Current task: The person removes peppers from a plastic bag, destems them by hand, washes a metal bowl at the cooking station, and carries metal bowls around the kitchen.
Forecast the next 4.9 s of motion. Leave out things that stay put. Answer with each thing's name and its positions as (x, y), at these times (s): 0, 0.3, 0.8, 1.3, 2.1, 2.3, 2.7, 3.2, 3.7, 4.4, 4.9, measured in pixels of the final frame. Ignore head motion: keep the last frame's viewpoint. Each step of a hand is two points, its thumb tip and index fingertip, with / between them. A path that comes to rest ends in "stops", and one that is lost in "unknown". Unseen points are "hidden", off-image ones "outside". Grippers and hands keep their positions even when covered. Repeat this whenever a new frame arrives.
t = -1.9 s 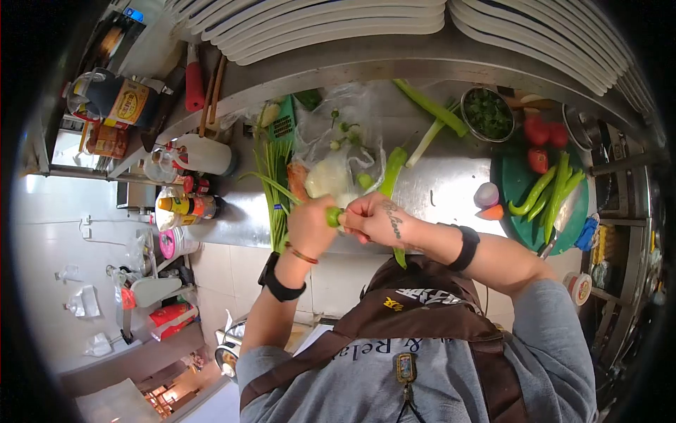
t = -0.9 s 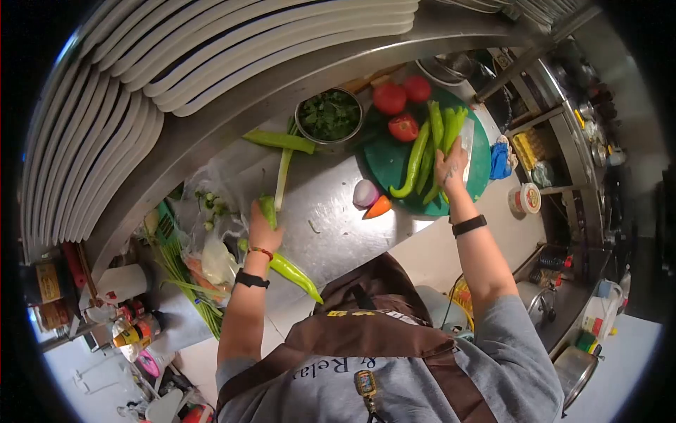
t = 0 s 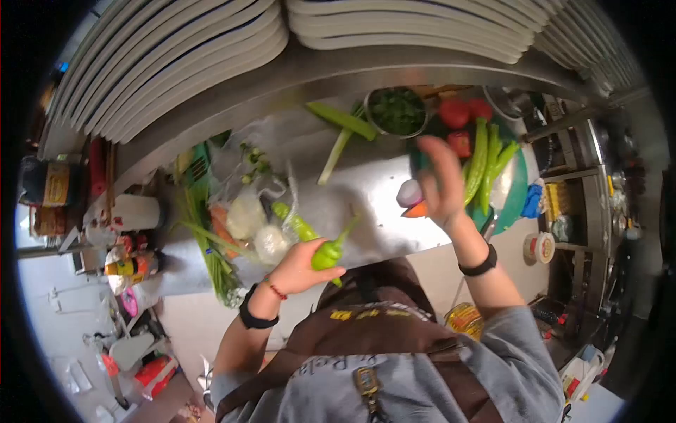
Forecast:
long green pepper: (326, 255) (284, 281) (253, 305) (221, 270) (237, 220) (350, 190) (512, 173) stops
long green pepper: (302, 228) (302, 228) (302, 228) (302, 228) (302, 228) (302, 228) (329, 260) (272, 283) (279, 291) (292, 274) (288, 277)
clear plastic bag: (254, 185) (254, 185) (254, 185) (254, 185) (254, 185) (277, 181) (333, 199) stops
left hand: (339, 270)/(333, 249) (321, 290)/(317, 275) (288, 298)/(281, 288) (254, 269)/(250, 259) (232, 196)/(236, 196) (304, 227)/(302, 215) (330, 248)/(320, 241) (281, 314)/(271, 274) (287, 314)/(282, 285) (277, 274)/(293, 266) (275, 273)/(290, 270)
right hand: (427, 179)/(433, 154) (337, 286)/(343, 279) (289, 301)/(292, 293) (261, 269)/(277, 276) (242, 235)/(241, 197) (347, 205)/(352, 179) (530, 156)/(523, 159) (421, 165)/(422, 141) (289, 285)/(275, 261) (312, 224)/(309, 216) (333, 190)/(326, 197)

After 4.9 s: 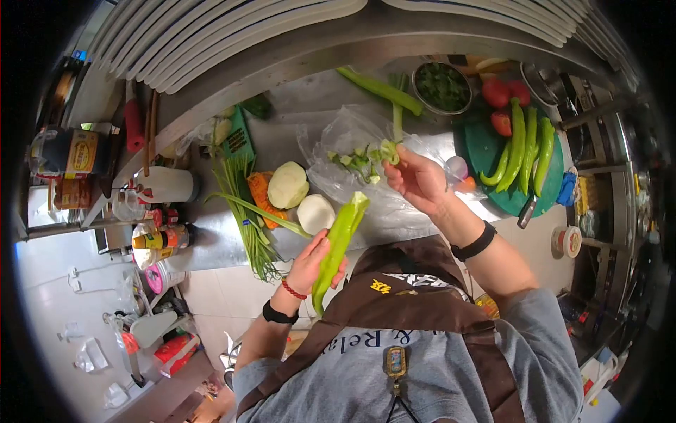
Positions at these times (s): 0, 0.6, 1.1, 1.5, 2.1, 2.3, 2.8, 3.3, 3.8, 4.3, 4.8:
long green pepper: (338, 245) (341, 232) (333, 191) (530, 137) (516, 148) stops
long green pepper: (381, 90) (381, 90) (381, 90) (397, 96) (367, 124) (347, 205) (302, 230) (301, 213) (437, 168) (532, 142) (532, 145)
green bell pepper: (258, 106) (258, 106) (258, 106) (258, 106) (258, 106) (258, 106) (258, 106) (258, 106) (258, 106) (258, 106) (292, 146)
left hand: (326, 239)/(342, 237) (331, 219)/(356, 226) (336, 171)/(352, 172) (418, 109)/(415, 93) (406, 140)/(420, 121) (388, 216)/(390, 198) (345, 226)/(340, 220) (321, 220)/(314, 210) (404, 133)/(402, 127) (301, 132)/(287, 126) (266, 105)/(258, 102)
right hand: (393, 154)/(384, 161) (377, 193)/(373, 191) (399, 174)/(407, 153) (530, 149)/(538, 144) (471, 160)/(473, 132) (422, 216)/(429, 208) (355, 232)/(365, 230) (360, 213)/(366, 233) (441, 187)/(454, 156) (527, 153)/(543, 131) (487, 187)/(500, 159)

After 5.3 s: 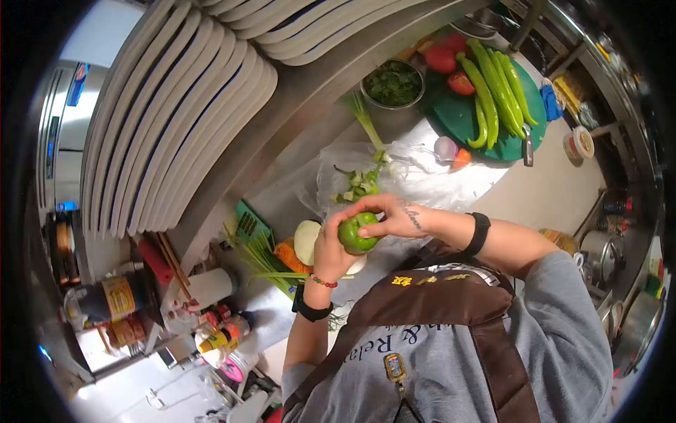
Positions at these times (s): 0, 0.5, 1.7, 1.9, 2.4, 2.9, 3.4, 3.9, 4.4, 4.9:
green bell pepper: (358, 233) (388, 235) (363, 224) (366, 221) (370, 217) (361, 232) (362, 221) (350, 120) (359, 148) (359, 148)
left hand: (368, 242)/(345, 211) (380, 245)/(381, 226) (372, 244)/(358, 224) (375, 240)/(359, 220) (377, 233)/(361, 216) (372, 236)/(364, 223) (347, 206)/(367, 206) (266, 174)/(248, 167) (254, 173)/(239, 165) (369, 243)/(355, 210)
right hand: (361, 236)/(350, 215) (394, 242)/(386, 222) (368, 214)/(371, 199) (372, 221)/(374, 201) (372, 212)/(375, 195) (377, 180)/(379, 182) (385, 193)/(395, 181) (360, 142)/(361, 109) (396, 159)/(401, 138) (361, 230)/(357, 216)

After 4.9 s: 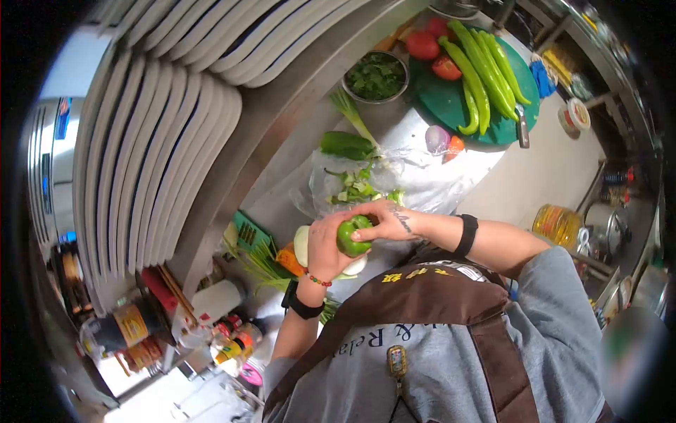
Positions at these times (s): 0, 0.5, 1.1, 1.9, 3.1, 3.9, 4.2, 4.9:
green bell pepper: (355, 236) (376, 237) (381, 222) (336, 241) (293, 170) stops
clear plastic bag: (375, 185) (375, 185) (375, 185) (375, 185) (373, 210) (593, 44) (529, 8) hidden
red onion piece: (437, 140) (437, 140) (437, 140) (437, 140) (437, 140) (437, 140) (437, 140) (432, 126)
orange carrot piece: (454, 148) (454, 148) (454, 148) (454, 148) (454, 148) (454, 148) (454, 148) (435, 138)
left hand: (365, 246)/(347, 215) (372, 248)/(373, 231) (383, 233)/(375, 223) (342, 231)/(331, 224) (374, 226)/(378, 204) (412, 163)/(404, 152) (487, 161)/(476, 147) (441, 146)/(424, 123)
right hand: (355, 236)/(350, 220) (383, 240)/(381, 225) (379, 221)/(383, 201) (398, 183)/(400, 151) (384, 212)/(367, 198) (607, 67)/(608, 64) (550, 22)/(557, 17) (534, 95)/(528, 82)

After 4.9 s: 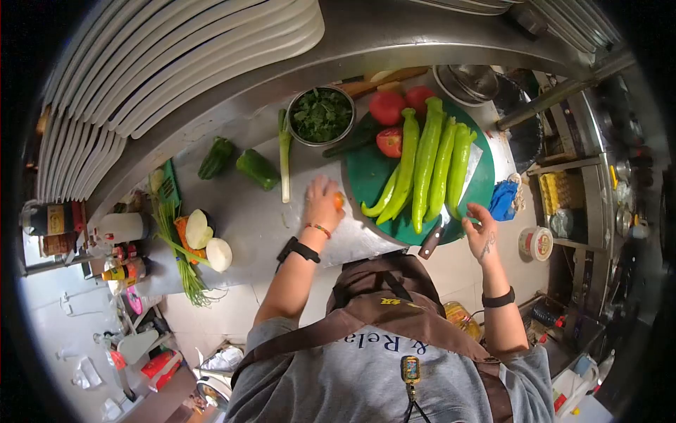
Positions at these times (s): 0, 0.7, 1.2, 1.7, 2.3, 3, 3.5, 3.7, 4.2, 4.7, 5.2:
long green pepper: (458, 169) (454, 162) (379, 217) (321, 199) (376, 192) (376, 192) (376, 192) (376, 192) hidden hidden hidden
long green pepper: (406, 167) (406, 149) (339, 199) hidden hidden hidden hidden hidden hidden hidden hidden
long green pepper: (426, 161) (422, 157) (353, 206) (267, 185) (287, 187) (287, 187) (287, 187) (287, 187) (287, 187) (287, 187) hidden
bunch of long green peppers: (433, 172) (433, 166) (356, 215) (300, 191) (341, 175) (423, 145) stops
red onion piece: (325, 194) (277, 163) (277, 163) (277, 163) hidden hidden hidden hidden hidden hidden hidden
orange carrot piece: (337, 201) (297, 167) (297, 167) (297, 167) (297, 167) (297, 167) (297, 167) (297, 167) (297, 167) (297, 167) hidden
small metal bowl: (469, 80) (469, 80) (469, 80) (469, 80) (472, 83) (492, 87) (491, 95) (501, 98) (523, 108) (486, 96) (520, 116)
metal bowl with food scraps: (461, 91) (461, 91) (461, 91) (461, 91) (463, 92) (485, 94) (484, 104) (493, 107) (507, 113) (477, 101) (478, 93)
white plate: (452, 97) (452, 97) (452, 97) (452, 97) (452, 97) (452, 97) (452, 97) (452, 97) (454, 93) (426, 65) hidden
left hand: (339, 211)/(335, 183) (418, 173)/(391, 144) (329, 226)/(338, 195) (308, 238)/(278, 200) (337, 232)/(324, 198) (476, 132)/(472, 119) (486, 156)/(481, 139) (474, 130)/(471, 119) (443, 84)/(437, 75) (400, 64)/(394, 59) (432, 61)/(418, 57)
right hand: (466, 218)/(471, 202) (429, 168)/(433, 167) (347, 228)/(356, 221) (310, 222)/(314, 226) (481, 88)/(476, 97) (499, 102)/(491, 99) (501, 110)/(493, 111) (511, 114)/(505, 115) (536, 130)/(529, 126) (495, 107)/(494, 107) (533, 139)/(533, 123)

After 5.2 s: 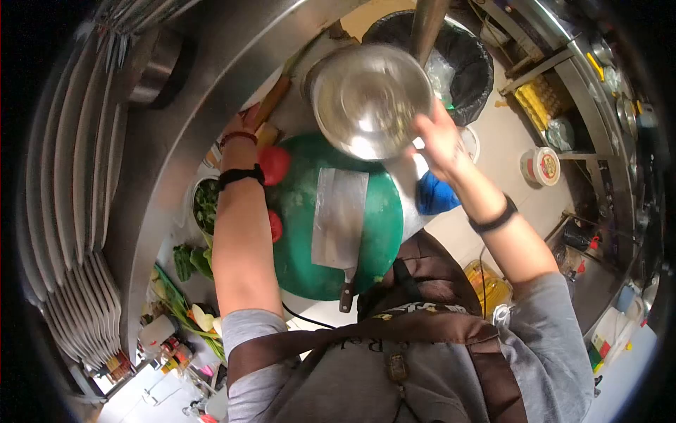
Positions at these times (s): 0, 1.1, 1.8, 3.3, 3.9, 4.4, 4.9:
small metal bowl: (373, 102) (470, 108) (381, 104) outside hidden hidden hidden
metal bowl with food scraps: (325, 79) (325, 79) (263, 119) (573, 14) outside outside outside
left hand: (253, 102)/(244, 105) (273, 74)/(268, 73) (218, 156)/(211, 142) (560, 16)/(549, 9) outside outside outside
right hand: (415, 120)/(413, 87) (468, 180)/(466, 152) (396, 122)/(410, 122) (586, 33)/(582, 30) outside outside outside

